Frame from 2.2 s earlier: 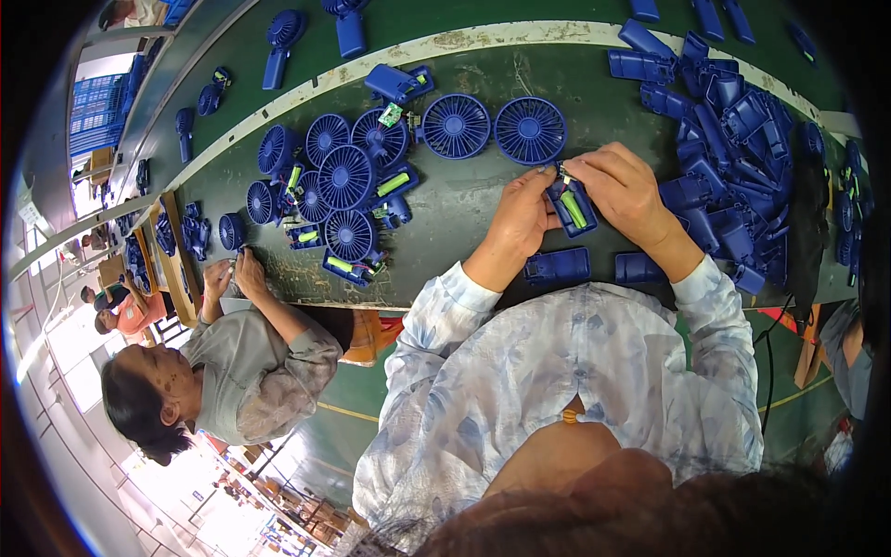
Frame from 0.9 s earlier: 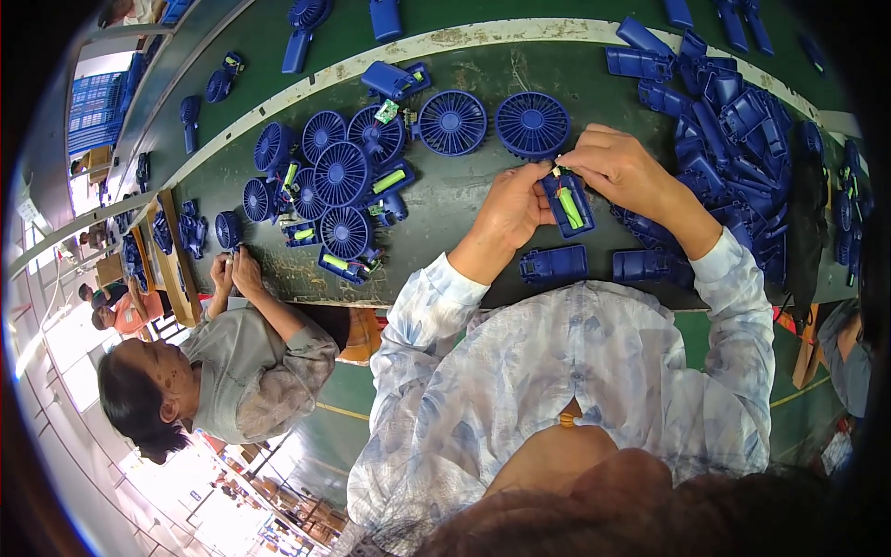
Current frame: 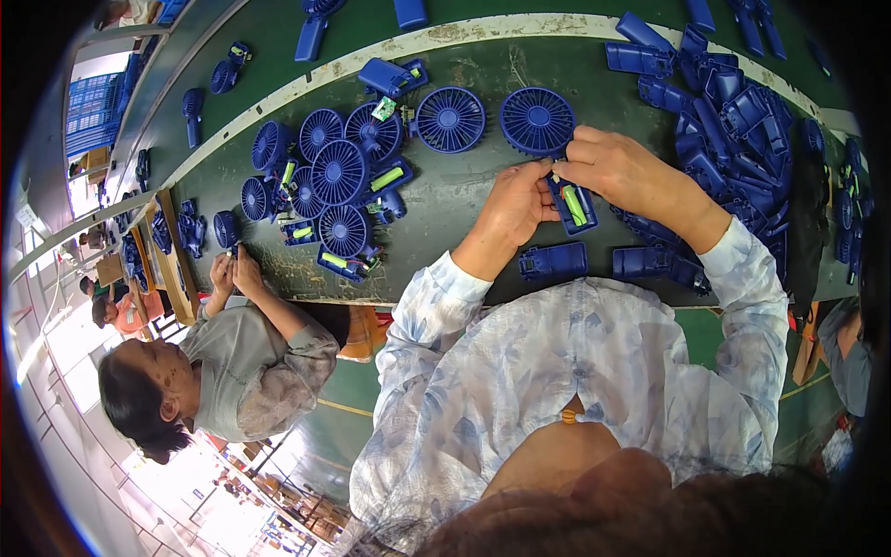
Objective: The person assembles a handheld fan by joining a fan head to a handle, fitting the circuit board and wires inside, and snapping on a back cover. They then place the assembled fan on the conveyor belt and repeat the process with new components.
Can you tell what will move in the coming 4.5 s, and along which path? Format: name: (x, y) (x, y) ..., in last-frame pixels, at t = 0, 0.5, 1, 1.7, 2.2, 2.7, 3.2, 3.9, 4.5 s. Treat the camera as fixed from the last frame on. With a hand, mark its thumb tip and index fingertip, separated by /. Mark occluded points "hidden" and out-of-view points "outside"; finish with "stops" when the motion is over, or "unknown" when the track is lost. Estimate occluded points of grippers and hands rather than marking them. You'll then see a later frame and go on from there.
blue plastic back cover: (639, 58) (639, 58) (639, 58) (639, 58) (639, 58) (639, 58) (637, 60) (619, 117) (591, 183)
left hand: (543, 160)/(561, 169) (543, 166)/(557, 173) (547, 167)/(556, 181) (557, 169)/(570, 177) (560, 169)/(571, 177) (563, 166)/(575, 173) (555, 169)/(567, 174) (555, 161)/(568, 164) (545, 160)/(567, 162)
right hand: (585, 183)/(572, 174) (582, 192)/(577, 185) (588, 205)/(576, 194) (590, 182)/(588, 177) (580, 206)/(576, 201) (574, 204)/(577, 200) (621, 91)/(619, 85) (634, 129)/(635, 103) (604, 215)/(605, 172)

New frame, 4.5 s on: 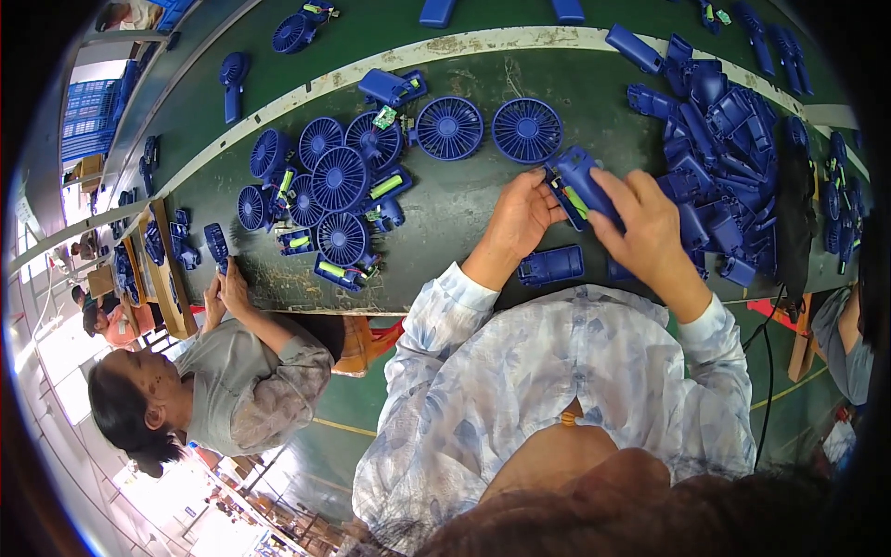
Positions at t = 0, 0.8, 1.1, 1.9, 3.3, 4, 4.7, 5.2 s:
blue round fan head: (526, 131) (537, 132) (539, 134) (551, 129) outside outside stops
blue fan handle with battery: (572, 198) (572, 193) (572, 191) (584, 209) hidden hidden outside outside
blue plastic back cover: (588, 185) (575, 190) (576, 189) (581, 208) hidden hidden outside outside
blue round fan head: (291, 33) (291, 33) (291, 33) (291, 33) (291, 33) outside (674, 96) (629, 164)
blue fan handle with battery: (317, 10) (317, 10) (317, 10) (317, 10) (317, 10) (440, 80) (557, 184) (568, 218)
left hand: (541, 167)/(562, 169) (570, 186)/(578, 172) (572, 183)/(580, 173) (566, 200)/(573, 181) (563, 160)/(567, 147) (565, 164)/(568, 150) (564, 187)/(563, 151) (578, 209)/(582, 193)
right hand: (599, 217)/(600, 175) (589, 218)/(586, 179) (584, 222)/(583, 183) (577, 220)/(598, 212) outside outside (633, 103)/outside (614, 159)/(586, 97)

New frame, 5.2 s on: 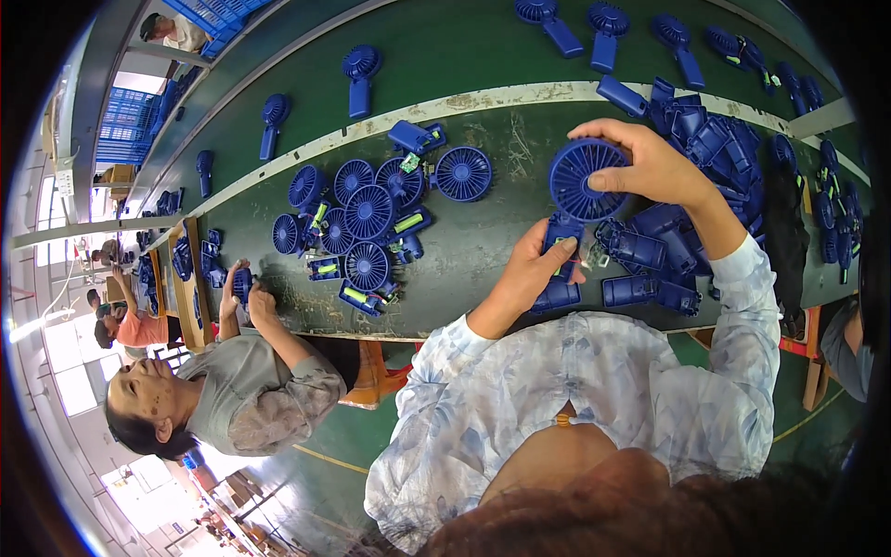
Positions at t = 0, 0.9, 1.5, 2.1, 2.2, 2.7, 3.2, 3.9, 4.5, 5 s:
blue round fan head: (589, 180) (524, 179) (536, 177) (539, 179) (541, 179) (542, 180) (538, 183) (545, 181) (535, 178) (534, 177)
blue fan handle with battery: (561, 245) (541, 254) (560, 252) (561, 252) (562, 251) (563, 252) (564, 256) (561, 252) stops
left hand: (572, 240)/(576, 227) (526, 217)/(544, 223) (546, 223)/(553, 227) (544, 217)/(554, 226) (544, 217)/(555, 226) (544, 217)/(554, 229) (539, 220)/(551, 232) (547, 227)/(556, 233) (549, 218)/(561, 226) (546, 216)/(560, 225)
right hand: (593, 188)/(571, 140) (582, 228)/(567, 202) (566, 228)/(558, 218) (576, 230)/(562, 221) (577, 230)/(563, 221) (577, 234)/(563, 223) (570, 250)/(558, 238) (577, 229)/(565, 216) (638, 220)/(621, 204) (637, 171)/(614, 149)

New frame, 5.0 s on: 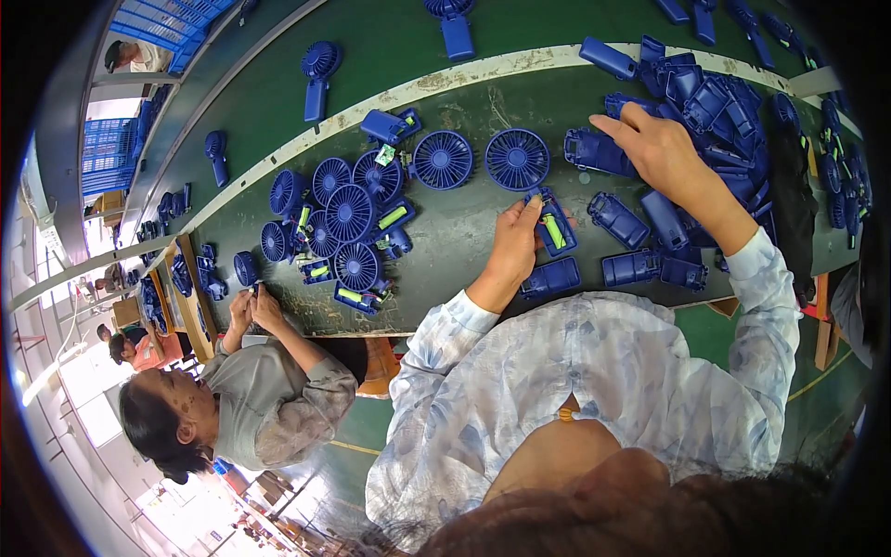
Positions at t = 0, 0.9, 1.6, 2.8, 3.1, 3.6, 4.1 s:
blue round fan head: (517, 159) (511, 154) (506, 152) (495, 152) (501, 152) (515, 152) (524, 131)
blue fan handle with battery: (553, 227) (557, 216) (557, 210) (553, 203) (556, 212) (557, 218) (559, 208)
blue plastic back cover: (617, 155) (618, 136) (576, 178) (553, 200) (556, 211) (557, 216) (559, 207)
left hand: (536, 196)/(551, 203) (536, 190)/(554, 194) (524, 186)/(555, 187) (554, 197)/(562, 192) (549, 207)/(556, 194) (555, 227)/(556, 199) (565, 228)/(544, 178)
right hand: (630, 142)/(602, 120) (648, 156)/(636, 122) (599, 200)/(598, 161) (574, 235)/(567, 199) (569, 214)/(583, 195) (557, 231)/(573, 213) (557, 212)/(552, 194)

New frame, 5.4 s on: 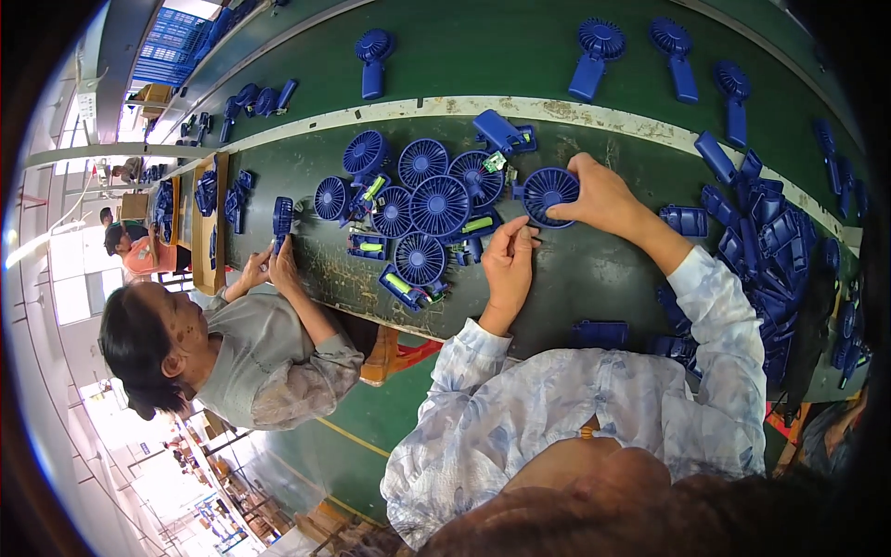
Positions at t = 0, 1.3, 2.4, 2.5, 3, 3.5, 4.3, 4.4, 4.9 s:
blue round fan head: (551, 196) (707, 223) (688, 276) (685, 273) (633, 348) (677, 260) (617, 222) stops
blue fan handle with battery: (523, 139) (625, 288) (588, 256) (592, 266) (601, 282) (610, 301) (600, 294) (597, 295) (588, 285)
left hand: (528, 230)/(528, 220) (606, 282)/(635, 249) (610, 270)/(593, 227) (608, 274)/(598, 234) (612, 272)/(625, 258) (624, 293)/(628, 282) (588, 249)/(599, 256) (593, 256)/(602, 259) (585, 248)/(601, 249)
right hand: (557, 207)/(575, 167) (723, 201)/(710, 154) (690, 262)/(696, 210) (684, 261)/(689, 209) (625, 334)/(621, 290) (672, 243)/(664, 210) (636, 296)/(624, 283) (626, 294)/(617, 276) (608, 259)/(612, 252)

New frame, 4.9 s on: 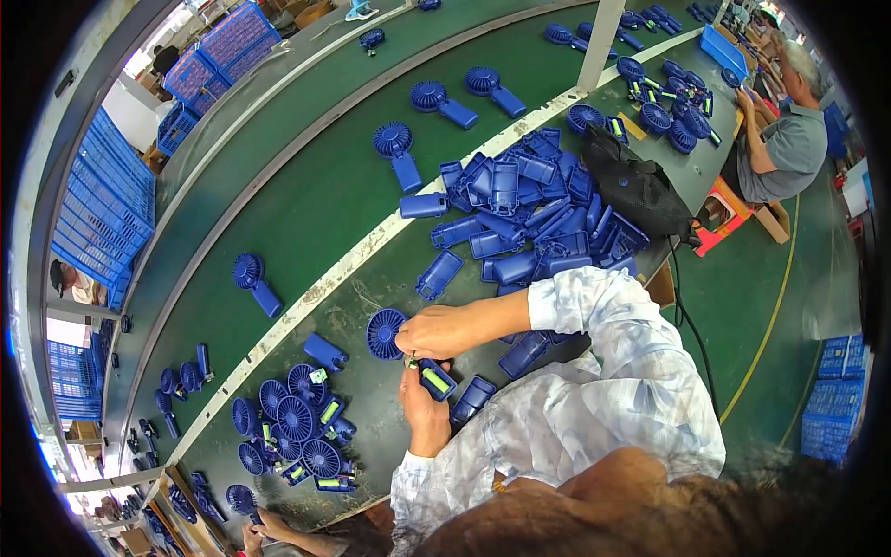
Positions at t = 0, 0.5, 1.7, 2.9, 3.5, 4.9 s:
blue fan handle with battery: (436, 379) (438, 380) (444, 367) (450, 369) (448, 357) (441, 341)
left hand: (406, 362)/(419, 350) (403, 358)/(413, 349) (417, 350)/(430, 344) (417, 354)/(427, 354) (422, 342)/(435, 347) (411, 339)/(420, 336)
right hand: (418, 355)/(416, 349) (418, 367)/(416, 361) (433, 345)/(424, 345) (448, 357)/(437, 356) (441, 339)/(435, 337) (443, 274)/(428, 257)

